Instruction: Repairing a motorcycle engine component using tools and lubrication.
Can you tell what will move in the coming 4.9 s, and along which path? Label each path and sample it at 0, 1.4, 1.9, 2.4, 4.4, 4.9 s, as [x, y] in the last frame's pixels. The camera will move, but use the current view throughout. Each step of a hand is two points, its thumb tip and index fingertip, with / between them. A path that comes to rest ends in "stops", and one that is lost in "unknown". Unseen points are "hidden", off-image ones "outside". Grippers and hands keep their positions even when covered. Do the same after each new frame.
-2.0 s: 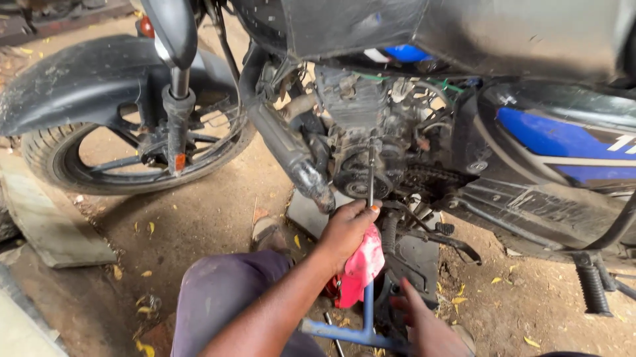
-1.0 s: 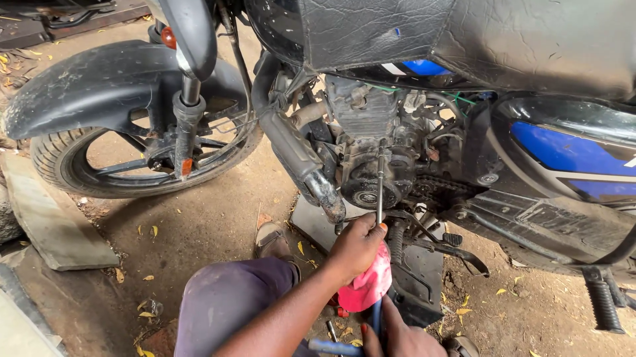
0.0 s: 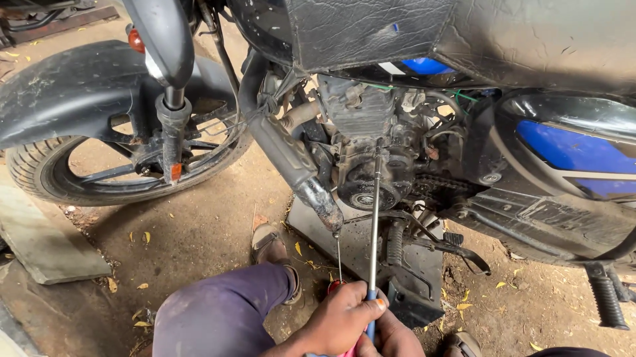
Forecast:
T-handle socket wrench with blue handle: [374, 253] hidden hidden [337, 283] hidden [343, 269]

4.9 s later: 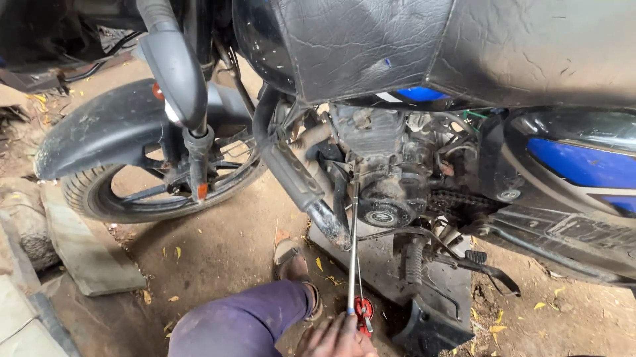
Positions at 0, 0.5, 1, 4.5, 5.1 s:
T-handle socket wrench with blue handle: [353, 268] [355, 267] [357, 266] [360, 272] [356, 250]
left hand: [345, 353]/[332, 327] [352, 338]/[349, 306] [350, 339]/[350, 308] unknown

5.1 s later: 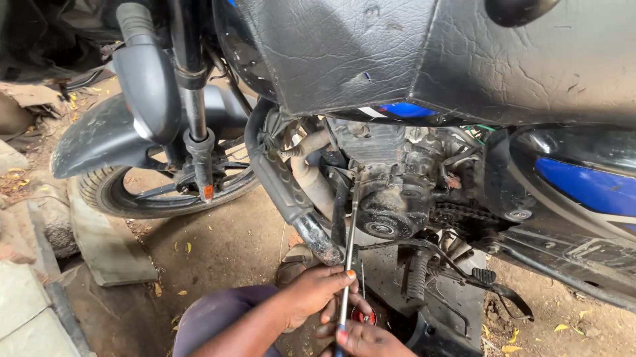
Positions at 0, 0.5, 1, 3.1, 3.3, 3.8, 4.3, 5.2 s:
T-handle socket wrench with blue handle: [349, 260] [351, 266] [353, 269] [319, 296] [325, 285] [329, 276] stops
left hand: [351, 272]/[353, 289] [353, 269]/[361, 286] [354, 267]/[364, 284] [328, 273]/[336, 253] [331, 263]/[337, 242] [342, 247]/[351, 241] [335, 260]/[343, 238] [325, 273]/[338, 242]
right hand: [340, 331]/[327, 333] [351, 341]/[330, 338] [353, 342]/[330, 335] [299, 343]/[291, 338] [303, 332]/[298, 328] [305, 308]/[299, 305] [314, 312]/[306, 316] [314, 307]/[300, 307]

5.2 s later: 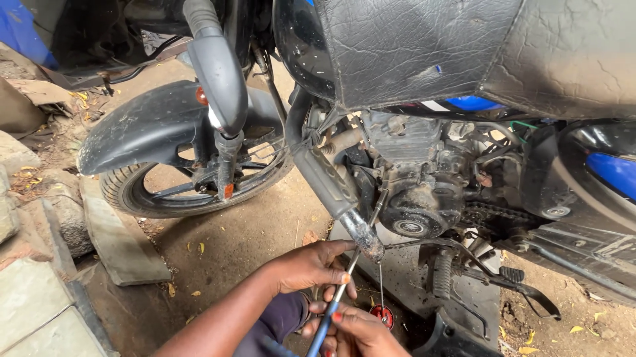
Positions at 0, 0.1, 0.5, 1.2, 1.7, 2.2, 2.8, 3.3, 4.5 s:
right hand: [334, 313]/[318, 312] [334, 317]/[317, 316] [329, 313]/[316, 316] [327, 324]/[313, 323] [333, 326]/[317, 324] [332, 324]/[317, 325] [337, 322]/[316, 319] [335, 323]/[316, 322] [325, 324]/[314, 330]

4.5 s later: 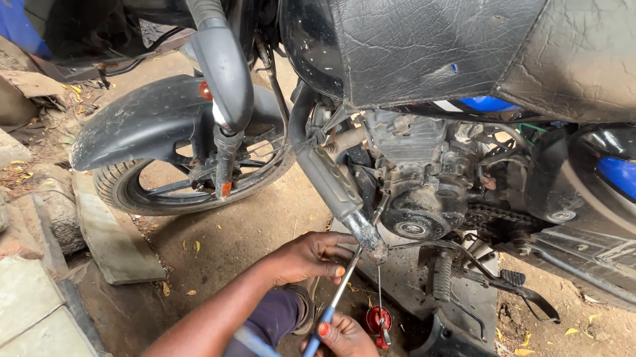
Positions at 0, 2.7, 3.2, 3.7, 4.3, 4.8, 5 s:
left hand: [343, 271]/[358, 241] [390, 197]/[383, 196] [367, 205]/[357, 199] [364, 297]/[358, 286] [424, 325]/[417, 323] [418, 315]/[406, 319] [412, 305]/[408, 329]

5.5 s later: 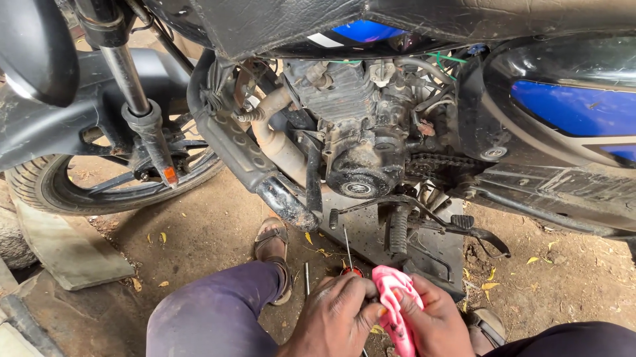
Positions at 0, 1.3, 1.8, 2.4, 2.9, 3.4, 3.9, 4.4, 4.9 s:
pink cloth rag: [396, 305] [396, 315] [353, 318] [335, 317] [338, 305] [328, 304] stops
red oil can with long spout: [352, 272] [352, 272] [349, 275] [348, 277] [349, 293] [438, 290] [455, 282] [452, 277] [451, 277]
metal engine bolt: hidden [373, 302] [363, 268] [351, 265] [350, 258] [344, 248] [339, 244] stops
left hand: [380, 309]/[372, 297] [381, 307]/[374, 295] [363, 287]/[357, 273] [339, 272]/[337, 257] [342, 264]/[339, 252] [332, 254]/[328, 238] [332, 249]/[330, 236] [336, 249]/[334, 237] [337, 249]/[335, 237]
right hand: [398, 295]/[384, 282] [398, 294]/[378, 285] [377, 324]/[353, 301] [339, 290]/[356, 287] [345, 292]/[343, 298] [461, 280]/[458, 284] [512, 274]/[497, 277] [501, 268]/[487, 275] [502, 267]/[488, 273]

